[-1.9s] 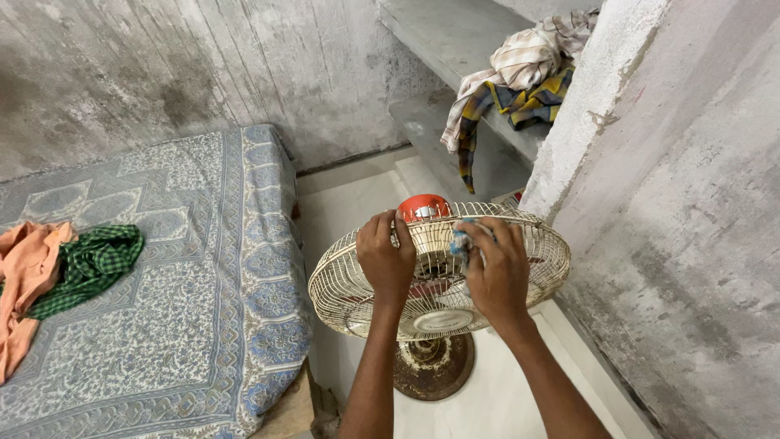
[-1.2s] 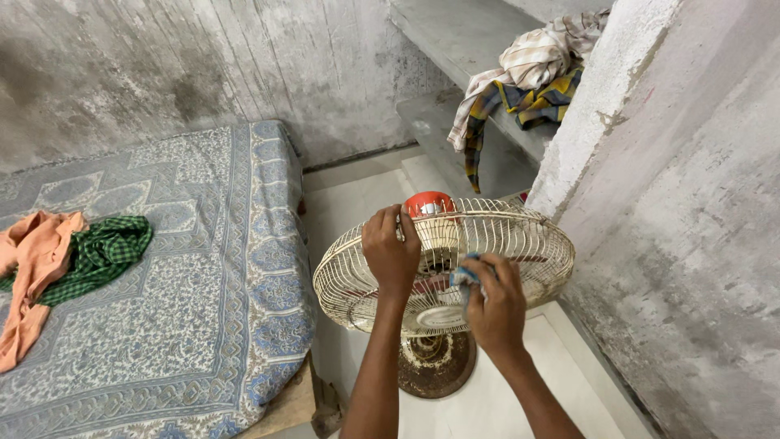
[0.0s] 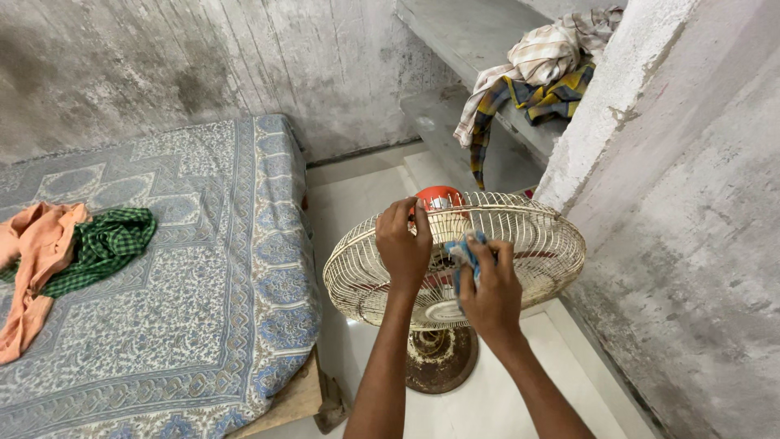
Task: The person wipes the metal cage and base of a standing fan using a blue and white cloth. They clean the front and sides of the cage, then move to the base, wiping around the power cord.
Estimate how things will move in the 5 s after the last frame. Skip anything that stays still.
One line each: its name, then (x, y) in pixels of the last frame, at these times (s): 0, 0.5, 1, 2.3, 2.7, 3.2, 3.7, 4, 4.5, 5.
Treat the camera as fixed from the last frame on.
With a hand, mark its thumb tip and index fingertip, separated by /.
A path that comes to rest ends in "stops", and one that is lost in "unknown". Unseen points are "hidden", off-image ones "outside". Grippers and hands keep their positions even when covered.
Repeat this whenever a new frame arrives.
blue and white striped cloth: (464, 255) (448, 231) (436, 234) (430, 278) (417, 237) (416, 233) (414, 251) (418, 255) (422, 311) (405, 290)
left hand: (418, 204)/(417, 202) (417, 218)/(401, 199) (407, 218)/(394, 202) (404, 206)/(395, 202) (397, 206)/(390, 206) (398, 206)/(395, 211) (393, 205)/(390, 206) (392, 206)/(389, 206) (394, 204)/(390, 205) (380, 204)/(386, 207)
right hand: (465, 263)/(471, 243) (448, 238)/(456, 221) (438, 230)/(445, 217) (435, 254)/(441, 242) (411, 226)/(420, 219) (415, 216)/(424, 210) (411, 226)/(417, 222) (416, 238)/(418, 234) (427, 268)/(432, 267) (408, 263)/(412, 258)

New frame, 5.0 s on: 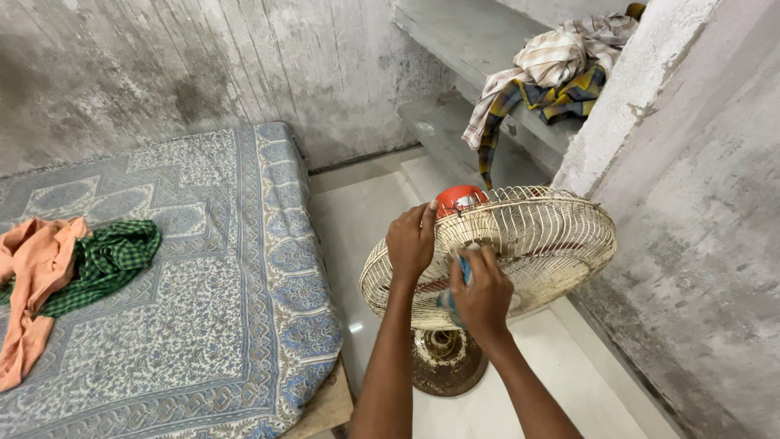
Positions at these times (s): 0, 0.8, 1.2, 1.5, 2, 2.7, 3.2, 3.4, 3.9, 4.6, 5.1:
blue and white striped cloth: (456, 288) (456, 286) (469, 280) (474, 254) (487, 239) (515, 237) (516, 290) (539, 235) (537, 290) (544, 287) (551, 273)
left hand: (432, 203)/(432, 207) (430, 205)/(431, 208) (432, 203)/(433, 209) (432, 202)/(432, 206) (432, 203)/(432, 208) (477, 188)/(471, 180) (540, 184)/(522, 189) (539, 192)/(520, 191) (542, 190)/(519, 195) stops
right hand: (458, 261)/(461, 256) (456, 277)/(460, 266) (471, 256)/(478, 240) (480, 238)/(487, 225) (498, 221)/(506, 209) (530, 213)/(535, 205) (527, 269)/(531, 263) (559, 219)/(561, 216) (550, 269)/(552, 262) (556, 269)/(557, 263) (568, 257)/(567, 253)

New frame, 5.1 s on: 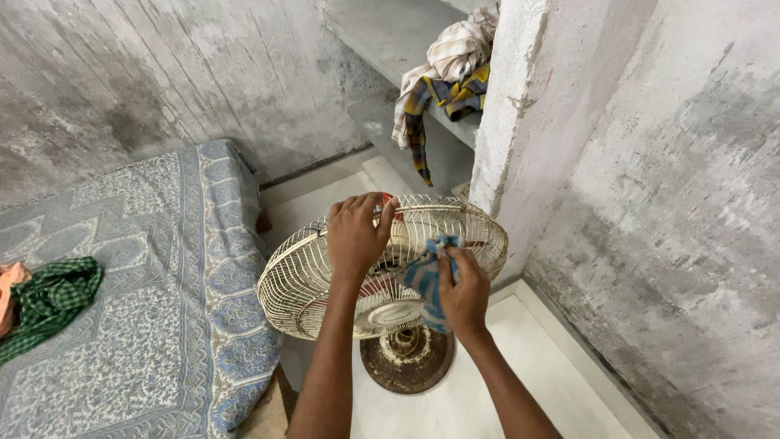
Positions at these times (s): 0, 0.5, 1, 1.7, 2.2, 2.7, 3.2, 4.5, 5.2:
blue and white striped cloth: (428, 278) (441, 253) (450, 267) (464, 249) (465, 270) (454, 292) (428, 314) (422, 231) (411, 245)
right hand: (442, 260)/(443, 256) (460, 231)/(461, 221) (470, 243)/(470, 240) (482, 231)/(486, 225) (487, 253)/(486, 248) (477, 272)/(477, 266) (439, 293)/(440, 281) (429, 200)/(431, 184) (427, 217)/(424, 198)

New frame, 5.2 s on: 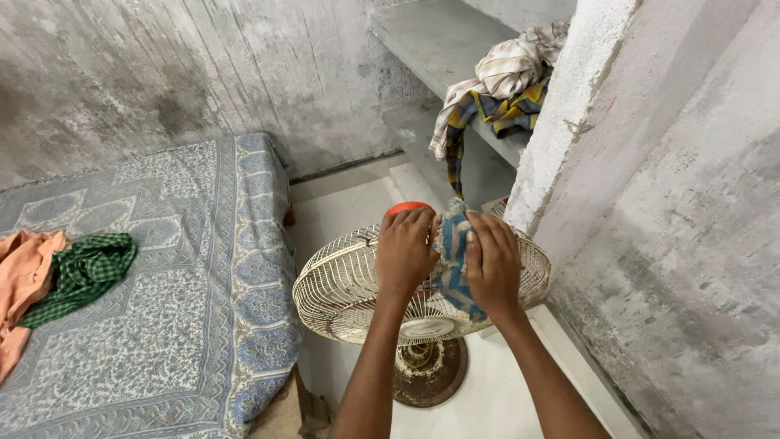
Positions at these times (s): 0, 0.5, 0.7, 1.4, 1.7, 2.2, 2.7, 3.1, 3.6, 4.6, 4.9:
blue and white striped cloth: (453, 259) (457, 257) (454, 249) (454, 251) (453, 249) (463, 248) (461, 255) (462, 258) (472, 262) (496, 251) (477, 261)
left hand: (434, 223)/(431, 221) (424, 215)/(423, 218) (414, 212)/(411, 215) (417, 214)/(413, 212) (418, 219)/(413, 216) (419, 218)/(413, 211) (417, 218)/(414, 216) (418, 220)/(414, 214) (417, 219)/(409, 205) (406, 232)/(400, 207) (409, 230)/(400, 210)
right hand: (474, 233)/(471, 214) (468, 220)/(467, 212) (464, 214)/(464, 206) (453, 207)/(456, 200) (460, 222)/(462, 209) (438, 203)/(443, 198) (436, 211)/(441, 201) (441, 215)/(439, 204) (427, 213)/(431, 200) (415, 209)/(425, 202) (422, 221)/(423, 209)

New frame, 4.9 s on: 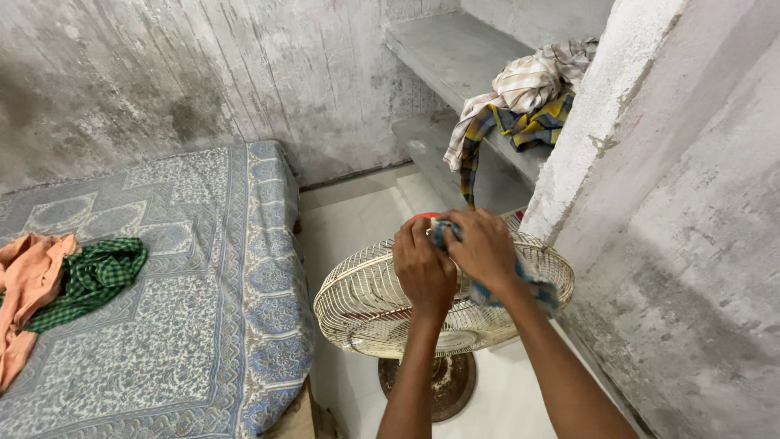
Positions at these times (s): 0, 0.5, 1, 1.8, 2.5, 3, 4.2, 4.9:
blue and white striped cloth: (500, 274) (514, 272) (517, 266) (521, 249) (510, 250) (504, 258) (482, 299) (440, 266)
left hand: (433, 241)/(425, 221) (428, 251)/(423, 227) (428, 249)/(424, 227) (429, 271)/(428, 241) (373, 246)/(376, 241) (372, 248)/(374, 242) (383, 254)/(377, 237) (396, 267)/(385, 237)
right hand: (445, 232)/(445, 220) (431, 229)/(438, 219) (434, 229)/(436, 221) (425, 220)/(430, 214) (416, 229)/(420, 220) (414, 243)/(416, 235) (427, 245)/(416, 226) (430, 265)/(425, 248)

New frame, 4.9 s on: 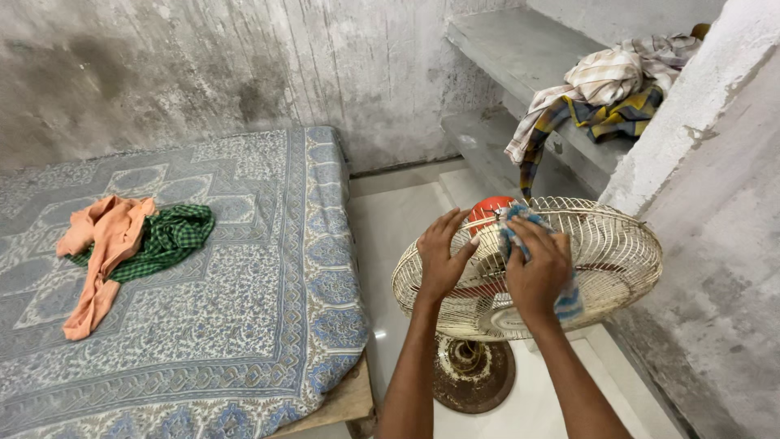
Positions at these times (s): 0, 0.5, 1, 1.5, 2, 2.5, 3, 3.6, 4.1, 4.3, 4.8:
blue and white striped cloth: (526, 241) (472, 269) (470, 252) (484, 251) (468, 244) (484, 244) (472, 247) (478, 247) (473, 238) (477, 248) (471, 238)
left hand: (479, 241)/(466, 213) (448, 248)/(439, 215) (435, 257)/(411, 218) (472, 219)/(471, 208) (471, 200)/(470, 199) (477, 238)/(469, 218) (462, 205)/(462, 211) (464, 206)/(464, 211) (470, 235)/(464, 215) (460, 209)/(462, 217) (466, 237)/(457, 218)
right hand: (515, 241)/(512, 223) (437, 219)/(441, 202) (521, 193)/(528, 196) (527, 192)/(532, 191) (531, 195)/(536, 198) (530, 192)/(534, 194) (531, 193)/(536, 196) (531, 189)/(536, 192) stops

